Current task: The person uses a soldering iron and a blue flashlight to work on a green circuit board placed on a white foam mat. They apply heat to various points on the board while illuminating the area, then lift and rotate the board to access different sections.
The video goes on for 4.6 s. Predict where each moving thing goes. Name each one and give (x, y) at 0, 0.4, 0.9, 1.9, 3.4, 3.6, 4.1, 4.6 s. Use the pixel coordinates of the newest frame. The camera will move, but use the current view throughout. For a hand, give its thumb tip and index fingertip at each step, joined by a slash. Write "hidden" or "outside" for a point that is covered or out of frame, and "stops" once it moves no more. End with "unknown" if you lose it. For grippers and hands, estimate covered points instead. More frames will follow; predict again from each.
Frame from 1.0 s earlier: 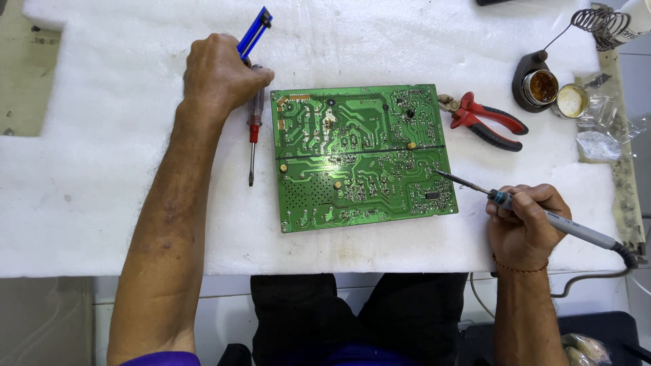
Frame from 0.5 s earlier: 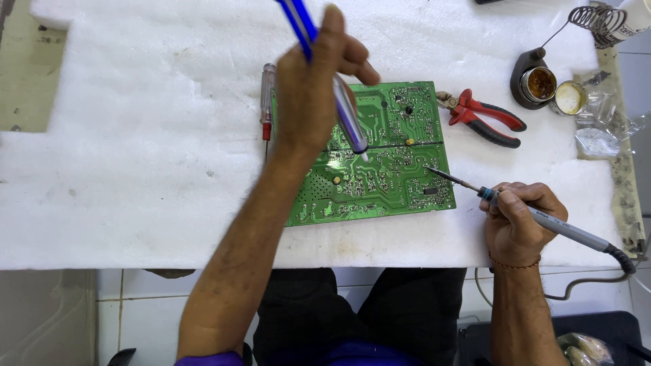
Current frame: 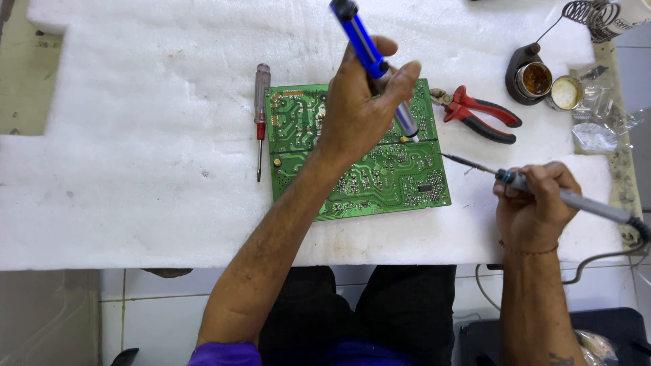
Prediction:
blue and silver desoldering pump: (382, 79) (369, 77) (388, 81) (194, 166) (192, 174) (198, 155) (206, 179) (206, 179)
grey soldering iron: (544, 189) (529, 168) (536, 165) outside (622, 83) (622, 83) (622, 83) hidden
green circuit board: (357, 150) (357, 150) (357, 150) (357, 150) (357, 150) (357, 150) (367, 143) (396, 130)
left hand: (409, 71)/(393, 54) (396, 72)/(383, 55) (405, 85)/(392, 60) (183, 151)/(178, 140) (214, 148)/(205, 151) (226, 142)/(195, 134) (338, 257)/(315, 163) (363, 175)/(371, 160)
right hand: (532, 169)/(529, 186) (521, 156)/(521, 171) (527, 153)/(527, 166) outside (490, 151)/(496, 149) (451, 178)/(444, 175) (458, 177)/(462, 144) (524, 129)/(512, 111)

